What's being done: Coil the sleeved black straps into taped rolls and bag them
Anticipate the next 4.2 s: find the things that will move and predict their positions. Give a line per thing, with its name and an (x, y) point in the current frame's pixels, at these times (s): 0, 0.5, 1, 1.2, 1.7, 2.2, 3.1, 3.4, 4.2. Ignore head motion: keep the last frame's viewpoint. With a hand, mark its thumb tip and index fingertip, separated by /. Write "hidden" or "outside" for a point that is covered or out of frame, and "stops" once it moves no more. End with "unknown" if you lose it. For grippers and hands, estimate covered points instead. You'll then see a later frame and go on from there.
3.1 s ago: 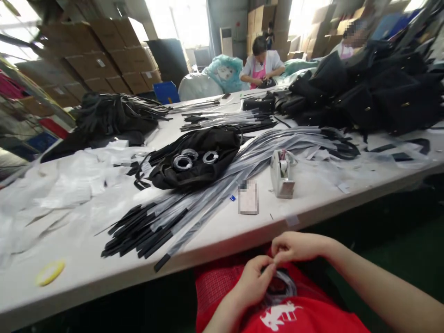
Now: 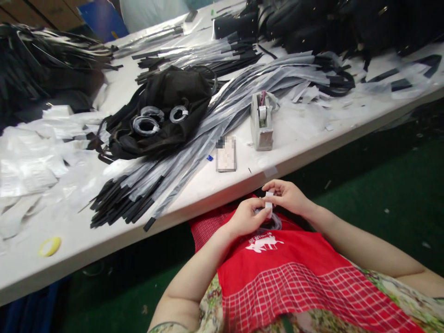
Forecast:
sleeved black strap: (271, 218) (271, 218) (263, 216) (270, 226) (264, 215) (262, 195) (252, 185) (251, 185) (218, 166)
white paper strip: (268, 203) (268, 203) (265, 203) (268, 208) (263, 205) (262, 195) (253, 184) (251, 183) (219, 168)
left hand: (270, 208)/(269, 218) (266, 207)/(267, 216) (264, 215)/(261, 212) (268, 218)/(260, 209) (270, 209)/(270, 202) (269, 198)/(262, 190) (257, 187)/(253, 178) (255, 188)/(252, 178) (222, 171)/(217, 157)
right hand: (264, 196)/(264, 191) (263, 201)/(265, 207) (262, 207)/(265, 212) (263, 208)/(269, 210) (275, 212)/(259, 204) (274, 126)/(271, 133) (259, 186)/(263, 192) (254, 188)/(263, 195) (255, 184)/(265, 192)

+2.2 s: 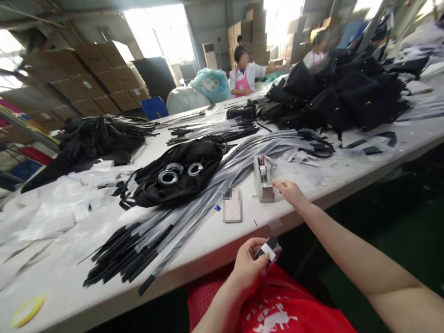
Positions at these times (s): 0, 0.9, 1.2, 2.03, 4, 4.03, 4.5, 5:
sleeved black strap: (268, 252) (257, 240) (257, 240) (226, 220) (177, 176) stops
sleeved black strap: hidden hidden hidden hidden (298, 209) (307, 213) (298, 239) (289, 267)
white paper strip: (268, 252) (259, 238) (257, 238) (228, 222) hidden hidden hidden hidden
left hand: (275, 255)/(269, 245) (263, 242)/(259, 231) (262, 243)/(258, 232) (230, 224)/(227, 212) unknown
right hand: (273, 183)/(271, 188) (264, 241)/(270, 248) (260, 243)/(269, 251) (261, 238)/(272, 248) (307, 176)/(289, 178) (314, 169)/(299, 168) unknown

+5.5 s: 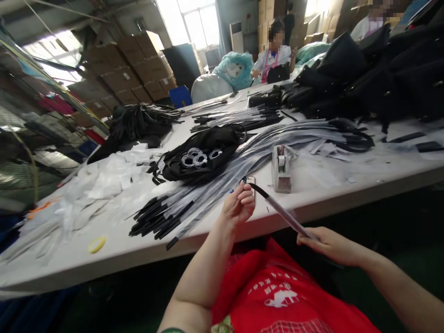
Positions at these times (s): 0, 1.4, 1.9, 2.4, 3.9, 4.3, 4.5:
sleeved black strap: (284, 214) (314, 224) (309, 224) (305, 225) (282, 216) (297, 251) (293, 234)
right hand: (301, 243)/(301, 249) (325, 218)/(318, 207) unknown

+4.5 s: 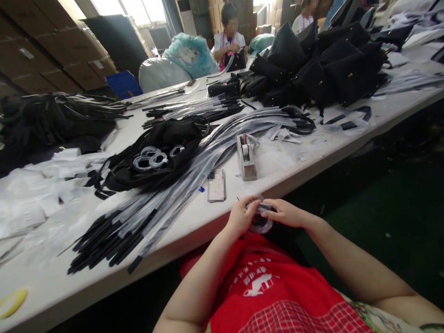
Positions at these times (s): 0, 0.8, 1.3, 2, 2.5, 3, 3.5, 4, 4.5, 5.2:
sleeved black strap: (261, 218) (274, 240) (272, 237) (269, 233) (271, 239) (276, 246) (277, 248) (276, 254) (271, 250) (268, 242)
white paper strip: hidden hidden (292, 131) (299, 172) (295, 233) (271, 225) (270, 230) (276, 241) (275, 247) (275, 240)
left hand: (260, 202)/(261, 200) (269, 233)/(271, 237) unknown
right hand: (258, 217)/(256, 215) (273, 216)/(275, 216) (290, 133)/(293, 133) (316, 173)/(317, 169) (294, 235)/(290, 239) (269, 220)/(267, 216) (268, 227)/(271, 237) (275, 246)/(276, 246) (283, 246)/(269, 246) (282, 236)/(276, 229)

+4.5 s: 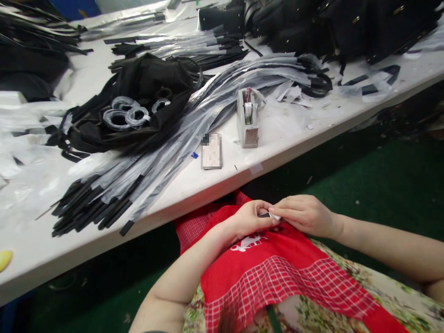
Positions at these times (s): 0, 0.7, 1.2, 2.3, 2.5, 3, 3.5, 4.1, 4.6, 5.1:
sleeved black strap: (269, 218) (266, 210) (270, 214) (268, 208) (268, 208) (272, 212) (273, 212) (275, 216) (264, 203) (254, 208)
white paper strip: (274, 216) (274, 209) (278, 213) (275, 204) (275, 204) (280, 213) (281, 211) (282, 212) (270, 199) (258, 195)
brown paper strip: hidden hidden hidden hidden hidden (287, 210) (289, 214) (290, 219) (281, 196) (271, 199)
left hand: (286, 222)/(279, 217) (272, 216)/(268, 193) (272, 224)/(267, 183) (273, 218)/(263, 183) (272, 218)/(263, 182) (275, 221)/(268, 184) (275, 224)/(271, 183) (275, 228)/(288, 200) (274, 208)/(271, 195) (256, 190)/(259, 191)
right hand: (282, 215)/(268, 214) (284, 206)/(278, 199) (278, 201)/(276, 203) (281, 200)/(273, 195) (280, 200)/(272, 194) (281, 199)/(283, 202) (279, 201)/(282, 204) (272, 203)/(277, 206) (277, 202)/(272, 201) (266, 201)/(261, 206)

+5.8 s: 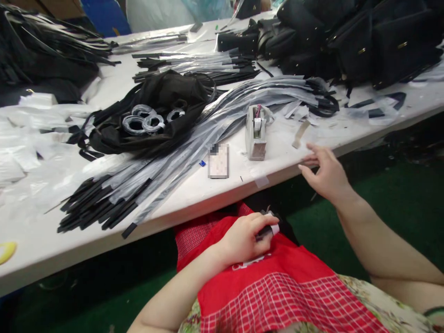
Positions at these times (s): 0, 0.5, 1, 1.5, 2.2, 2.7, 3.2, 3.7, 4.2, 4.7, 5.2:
sleeved black strap: (266, 230) (264, 225) (264, 222) (259, 233) (262, 240) (272, 235) (274, 236) (273, 236) (250, 210) (244, 194) (240, 187)
white paper strip: (275, 229) (272, 222) (270, 220) (266, 217) (269, 230) (271, 225) (274, 230) (274, 231) (253, 197) (243, 197) (239, 188)
left hand: (267, 237)/(278, 223) (269, 231)/(275, 219) (266, 223)/(261, 203) (265, 217)/(265, 216) (269, 231)/(274, 233) (276, 232)/(276, 234) (278, 232)/(279, 238) (278, 235)/(280, 239) (255, 193)/(258, 199) (248, 193)/(244, 188) (243, 184)/(241, 184)
right hand: (303, 170)/(306, 156) (265, 201)/(265, 206) (268, 218)/(262, 215) (266, 225)/(258, 214) (265, 226)/(266, 228) (269, 223)/(269, 219) (272, 226)/(268, 225) (272, 225)/(271, 227) (271, 211)/(255, 203) (255, 137)/(254, 143) (258, 166)/(256, 171)

